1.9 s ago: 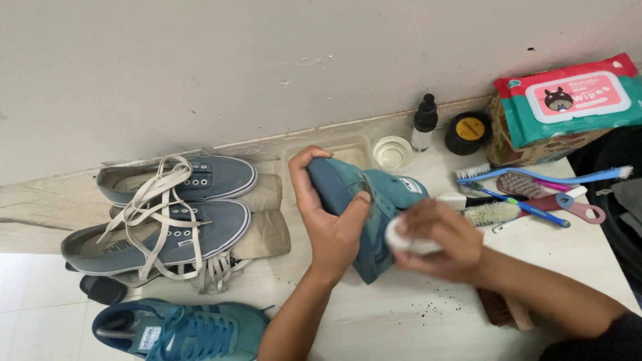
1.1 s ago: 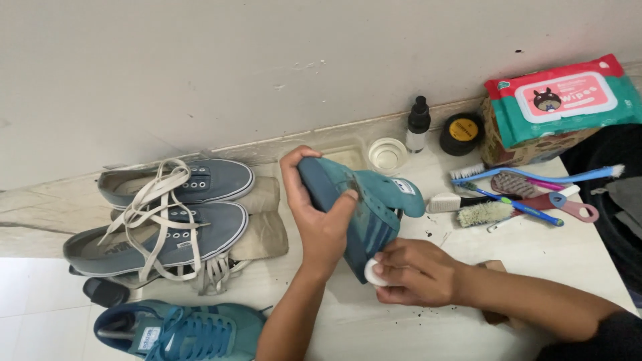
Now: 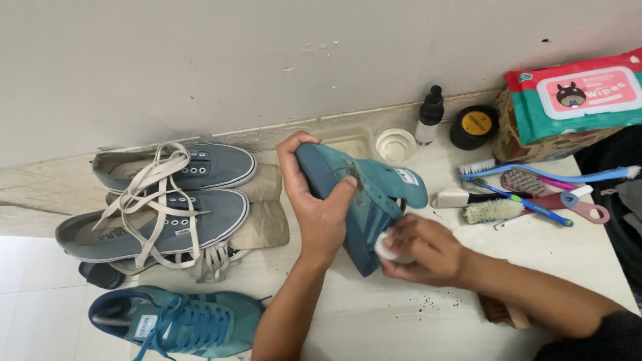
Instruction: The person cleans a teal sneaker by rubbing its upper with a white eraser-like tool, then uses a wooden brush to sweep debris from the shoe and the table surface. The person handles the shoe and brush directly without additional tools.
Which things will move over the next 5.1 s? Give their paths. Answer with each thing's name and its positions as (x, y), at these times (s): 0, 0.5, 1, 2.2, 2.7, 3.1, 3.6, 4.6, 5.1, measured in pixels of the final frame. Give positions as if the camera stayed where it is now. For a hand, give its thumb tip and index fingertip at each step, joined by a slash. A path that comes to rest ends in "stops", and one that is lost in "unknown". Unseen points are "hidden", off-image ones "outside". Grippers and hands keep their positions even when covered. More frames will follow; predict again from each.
teal sneaker without laces: (359, 201) (361, 203) (356, 201) (356, 204) (348, 214) (342, 207) (341, 210) (337, 214) (336, 209)
white eraser-like cleaning tool: (388, 247) (409, 222) (388, 250) (394, 233) (384, 248) (376, 249) (385, 242) (391, 233) (363, 278)
left hand: (351, 178)/(314, 143) (352, 179)/(314, 145) (346, 172)/(308, 139) (347, 174)/(305, 135) (370, 235)/(268, 167) (358, 246)/(277, 188) (362, 244)/(275, 193) (381, 259)/(273, 209) (354, 233)/(281, 201)
right hand: (377, 253)/(388, 244) (395, 229)/(408, 218) (377, 255)/(386, 247) (383, 238)/(390, 224) (379, 255)/(379, 241) (375, 256)/(368, 245) (378, 251)/(380, 240) (381, 241)/(392, 230) (369, 294)/(370, 281)

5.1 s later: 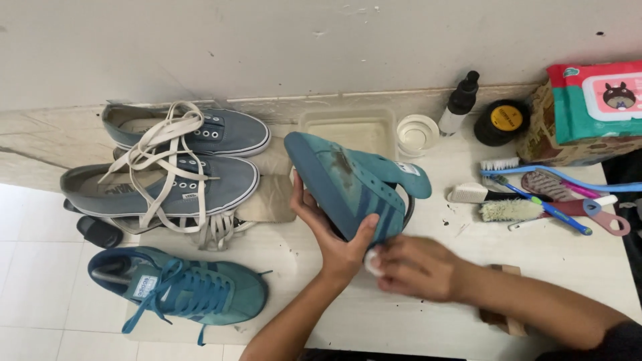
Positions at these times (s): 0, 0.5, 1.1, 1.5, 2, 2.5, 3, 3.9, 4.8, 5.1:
teal sneaker without laces: (356, 189) (363, 197) (369, 199) (375, 201) (377, 215) (376, 224) (375, 216) (367, 214) (362, 213) (360, 212)
white eraser-like cleaning tool: (374, 263) (405, 226) (401, 240) (409, 242) (399, 340) outside outside outside (545, 278) (505, 255)
left hand: (374, 214)/(298, 174) (387, 220)/(300, 171) (390, 228)/(308, 170) (398, 230)/(313, 166) (380, 248)/(326, 181) (382, 262)/(320, 186) (383, 253)/(324, 186) (377, 251)/(318, 194) (364, 246)/(318, 193) (362, 242)/(323, 195)
right hand: (378, 279)/(381, 266) (396, 236)/(404, 226) (389, 251)/(396, 240) (405, 250)/(400, 228) (410, 352)/outside outside outside/(539, 327) outside/(547, 338) (577, 294)/(549, 248) (532, 266)/(508, 234)

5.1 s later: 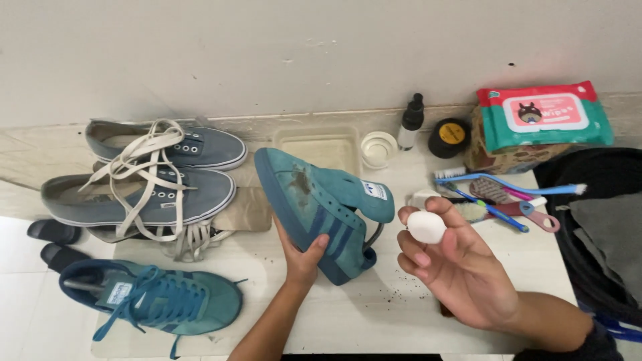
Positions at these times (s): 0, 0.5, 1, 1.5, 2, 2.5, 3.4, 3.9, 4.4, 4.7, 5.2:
teal sneaker without laces: (323, 211) (322, 208) (323, 204) (330, 204) (327, 199) (327, 199) (333, 202) (335, 204) (335, 206) (335, 214) (329, 233)
white eraser-like cleaning tool: (426, 227) (380, 224) (368, 233) (364, 238) (362, 243) (348, 273) (357, 257) (359, 249) (341, 283) (444, 201) (477, 272)
left hand: (324, 235)/(291, 198) (324, 230)/(278, 185) (330, 228)/(270, 180) (328, 225)/(284, 174) (326, 219)/(284, 171) (325, 220)/(286, 170) (331, 224)/(291, 173) (334, 226)/(292, 175) (334, 228)/(295, 175) (336, 234)/(295, 178) (331, 247)/(284, 202)
right hand: (445, 232)/(428, 210) (390, 229)/(379, 215) (362, 240)/(363, 229) (361, 250)/(361, 234) (363, 259)/(362, 238) (351, 284)/(348, 274) (372, 271)/(358, 270) (359, 266)/(358, 250) (346, 294)/(343, 288) (438, 209)/(444, 204) (475, 284)/(476, 274)

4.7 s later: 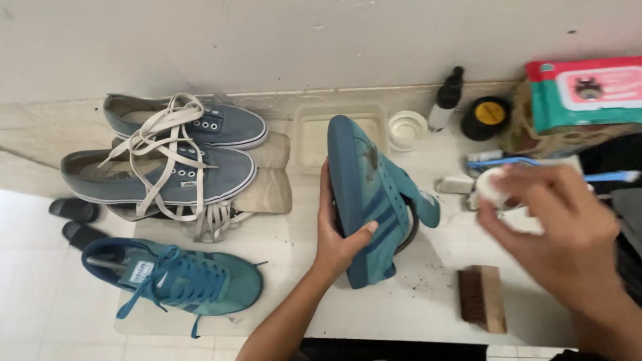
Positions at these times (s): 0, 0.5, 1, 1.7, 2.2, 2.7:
teal sneaker without laces: (371, 199) (365, 218) (354, 245) (298, 240) (322, 238) (360, 267)
white eraser-like cleaning tool: (494, 187) (515, 264) (525, 279) stops
wooden shoe brush: (483, 298) (483, 298) (447, 300) (457, 300) (449, 283) (437, 295)
left hand: (373, 220)/(327, 159) (369, 234)/(315, 185) (377, 272)/(294, 217) (319, 279)/(285, 236) (333, 275)/(292, 240) (377, 297)/(350, 243)
right hand: (487, 196)/(496, 190) (514, 277)/(515, 267) (458, 307)/(457, 286) (453, 314)/(485, 270) (466, 277)/(441, 259) (438, 270)/(407, 262)

